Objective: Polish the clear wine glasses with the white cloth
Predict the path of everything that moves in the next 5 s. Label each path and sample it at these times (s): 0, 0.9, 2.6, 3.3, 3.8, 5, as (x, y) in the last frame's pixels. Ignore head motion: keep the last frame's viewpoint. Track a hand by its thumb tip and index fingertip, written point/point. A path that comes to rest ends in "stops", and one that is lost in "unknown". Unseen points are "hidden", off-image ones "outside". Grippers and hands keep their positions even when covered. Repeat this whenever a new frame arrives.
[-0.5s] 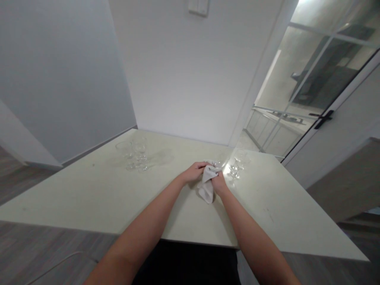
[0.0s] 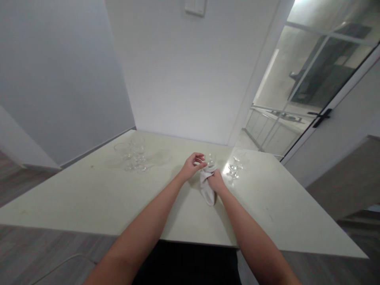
left hand: (207, 164)/(204, 157) (206, 162)/(206, 157) (196, 152)/(199, 154) (206, 162)/(205, 151) (209, 166)/(208, 152) (210, 165)/(206, 152)
right hand: (205, 173)/(203, 171) (200, 179)/(197, 178) unknown

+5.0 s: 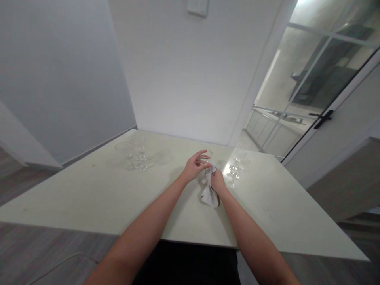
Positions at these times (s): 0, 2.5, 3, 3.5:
clear wine glass: (205, 165) (227, 181) (230, 181) (239, 183)
left hand: (210, 165)/(207, 152) (224, 183)/(231, 182) (222, 184)/(234, 186) (232, 185)/(240, 188)

